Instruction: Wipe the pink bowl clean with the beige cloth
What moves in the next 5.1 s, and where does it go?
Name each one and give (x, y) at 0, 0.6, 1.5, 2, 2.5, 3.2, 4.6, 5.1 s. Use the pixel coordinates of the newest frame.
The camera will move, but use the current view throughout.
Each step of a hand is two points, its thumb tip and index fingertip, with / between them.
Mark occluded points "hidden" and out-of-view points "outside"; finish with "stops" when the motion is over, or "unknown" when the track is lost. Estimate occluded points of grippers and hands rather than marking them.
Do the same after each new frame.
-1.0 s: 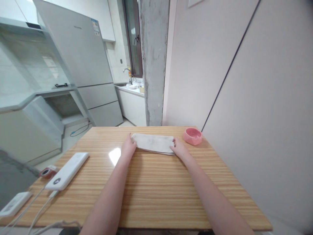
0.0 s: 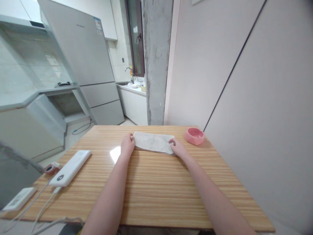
beige cloth: (154, 143) (154, 143) (156, 143) (189, 159) (217, 165) (217, 165) (219, 166) (175, 159)
pink bowl: (195, 136) (195, 136) (195, 136) (195, 136) (195, 136) (193, 135) (105, 138) (106, 139)
left hand: (132, 139)/(133, 136) (137, 142)/(132, 145) (163, 146)/(163, 146) (156, 141)/(156, 147) (161, 150)/(161, 152) (161, 152)/(161, 155) (113, 140)/(110, 138) (153, 149)/(149, 137)
right hand: (172, 145)/(168, 143) (174, 146)/(173, 141) (166, 144)/(162, 138) (184, 161)/(191, 161) (164, 146)/(162, 143) (188, 136)/(191, 134) (190, 146)/(189, 147) (164, 147)/(167, 149)

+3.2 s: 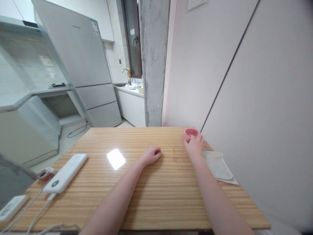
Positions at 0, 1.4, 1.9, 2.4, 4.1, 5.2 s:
beige cloth: (216, 166) (217, 166) (174, 160) (105, 171) (91, 173) (96, 173)
pink bowl: (191, 136) (103, 141) (104, 142) (104, 142) hidden (158, 144)
left hand: (160, 154)/(160, 156) (111, 142)/(108, 141) (151, 151)/(147, 139) (94, 161)/(99, 151) unknown
right hand: (186, 137)/(189, 135) (188, 147)/(188, 148) (163, 149)/(166, 150) (164, 144)/(164, 145) (163, 141)/(159, 145) (160, 147)/(162, 146)

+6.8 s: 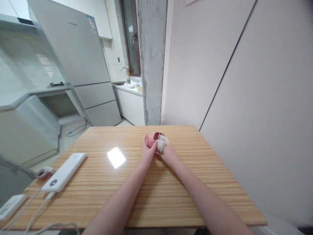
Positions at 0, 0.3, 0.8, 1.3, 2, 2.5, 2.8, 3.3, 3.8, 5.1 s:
beige cloth: (162, 144) (159, 144) (157, 146) (156, 148) (156, 150) (157, 148) (155, 147) (155, 148) (154, 149) (162, 139)
pink bowl: (154, 140) (152, 137) (151, 140) (151, 138) (150, 140) (150, 139) (150, 138) (151, 140) (150, 141) (155, 148)
left hand: (158, 142)/(151, 136) (155, 140)/(151, 138) (153, 140)/(148, 139) (152, 140)/(145, 134) (153, 142)/(146, 133) (153, 141)/(146, 134) (152, 141)/(146, 134) (150, 140)/(144, 134) (149, 139)/(146, 136) unknown

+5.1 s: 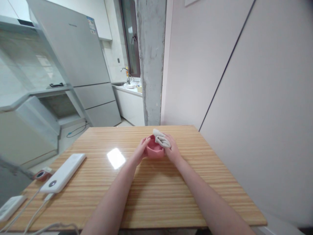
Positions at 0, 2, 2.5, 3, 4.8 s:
beige cloth: (162, 139) (159, 138) (158, 139) (165, 134) (168, 133)
right hand: (162, 144)/(158, 138) (160, 147)/(156, 140) (158, 148)/(153, 141) (166, 137)/(162, 136) (168, 136)/(163, 139)

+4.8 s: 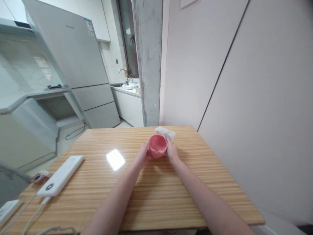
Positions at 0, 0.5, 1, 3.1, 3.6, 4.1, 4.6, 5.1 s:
beige cloth: (166, 134) (163, 134) (160, 135) (154, 162) (154, 162) (152, 155) (154, 151) (152, 147)
pink bowl: (158, 146) (156, 148) (154, 149) hidden (186, 135) stops
left hand: (149, 140)/(152, 141) (151, 140)/(151, 142) (149, 140)/(149, 141) (148, 151)/(145, 152) (148, 151)/(145, 150) (146, 144)/(144, 142) (147, 144)/(150, 142) (131, 147)/(131, 147)

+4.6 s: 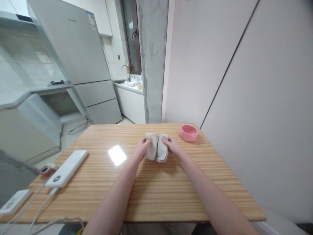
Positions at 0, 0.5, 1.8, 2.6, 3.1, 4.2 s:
beige cloth: (157, 148) (154, 144) (154, 144) (155, 144) (153, 146) (196, 157)
left hand: (149, 141)/(152, 139) (134, 143)/(133, 143) (135, 144)/(133, 148) (136, 141)/(134, 136) (161, 150)/(165, 143) (155, 146)/(149, 150)
right hand: (161, 139)/(160, 138) (173, 144)/(172, 139) (173, 146)/(174, 147) (166, 148)/(167, 143) (166, 144)/(162, 141) (190, 154)/(194, 156)

